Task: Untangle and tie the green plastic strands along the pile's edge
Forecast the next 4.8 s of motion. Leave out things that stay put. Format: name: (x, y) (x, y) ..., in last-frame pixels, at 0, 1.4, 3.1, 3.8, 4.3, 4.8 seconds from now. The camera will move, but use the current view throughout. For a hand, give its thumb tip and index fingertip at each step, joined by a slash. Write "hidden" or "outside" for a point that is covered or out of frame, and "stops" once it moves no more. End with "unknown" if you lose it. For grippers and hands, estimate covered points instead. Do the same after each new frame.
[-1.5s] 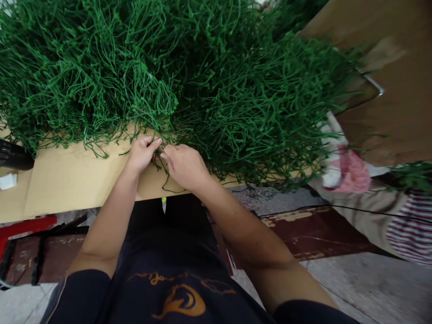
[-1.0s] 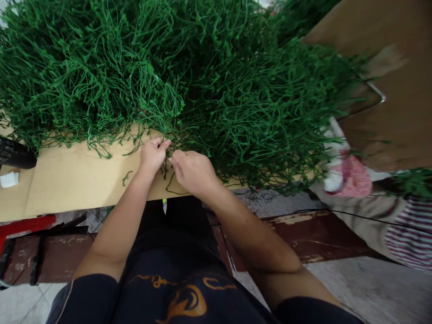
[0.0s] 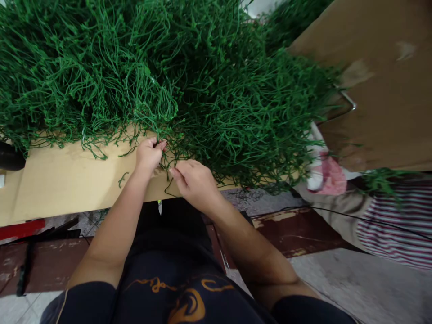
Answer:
green plastic strand: hidden hidden (158, 155) (166, 160) (163, 184) hidden
left hand: (165, 142)/(161, 148) (158, 139)/(155, 143) (158, 136)/(156, 141) (166, 142)/(163, 148) (159, 134)/(163, 140) (164, 136)/(168, 143)
right hand: (172, 169)/(176, 179) (195, 176)/(197, 181) (212, 180)/(206, 188) (171, 161)/(174, 167) (187, 195)/(183, 205) (172, 158)/(176, 153)

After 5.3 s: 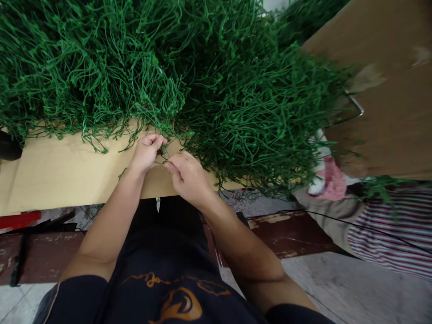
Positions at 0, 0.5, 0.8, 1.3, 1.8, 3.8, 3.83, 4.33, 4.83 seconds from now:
green plastic strand: (163, 157) (248, 114) hidden hidden hidden hidden hidden hidden hidden
green plastic strand: hidden hidden hidden hidden hidden (166, 148) (166, 148) (162, 155) (150, 155)
left hand: (163, 137)/(164, 144) (158, 132)/(159, 141) (163, 133)/(163, 141) (158, 137)/(157, 142) (165, 142)/(162, 152) (169, 153)/(161, 166) (168, 153)/(161, 166) (165, 164)/(156, 179) (145, 164)/(139, 180)
right hand: (168, 165)/(170, 175) (259, 128)/(271, 119) (187, 152)/(192, 144) (163, 169)/(166, 178) (254, 129)/(287, 99) (183, 158)/(191, 136) (183, 158)/(191, 136) (253, 113)/(245, 133) (218, 142)/(218, 126)

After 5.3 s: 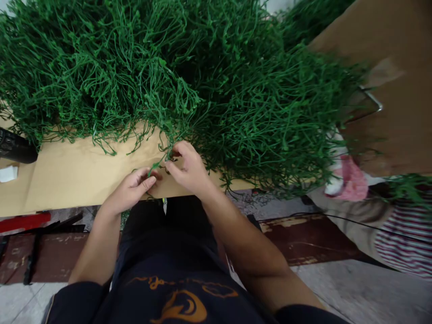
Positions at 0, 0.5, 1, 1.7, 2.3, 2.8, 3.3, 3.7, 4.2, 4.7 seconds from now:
green plastic strand: (155, 167) (157, 160) (158, 165) (163, 160) (161, 159) (133, 215) hidden hidden hidden hidden
green plastic strand: hidden hidden hidden hidden hidden (161, 167) (161, 176) (159, 175) (158, 172) (155, 174)
left hand: (159, 180)/(159, 180) (160, 152)/(154, 164) (166, 153)/(160, 162) (175, 149)/(169, 155) (165, 134)/(164, 143) (155, 125)/(157, 134) (163, 127)/(166, 142) (166, 132)/(164, 146) (163, 129)/(169, 140) (171, 133)/(168, 144)
right hand: (166, 161)/(170, 160) (156, 166)/(161, 166) (163, 167)/(161, 167) (172, 157)/(172, 164) (162, 170)/(164, 179) (152, 214)/(158, 222) (260, 131)/(271, 102) (172, 146)/(173, 156) (169, 156)/(172, 165) (170, 165)/(172, 174)

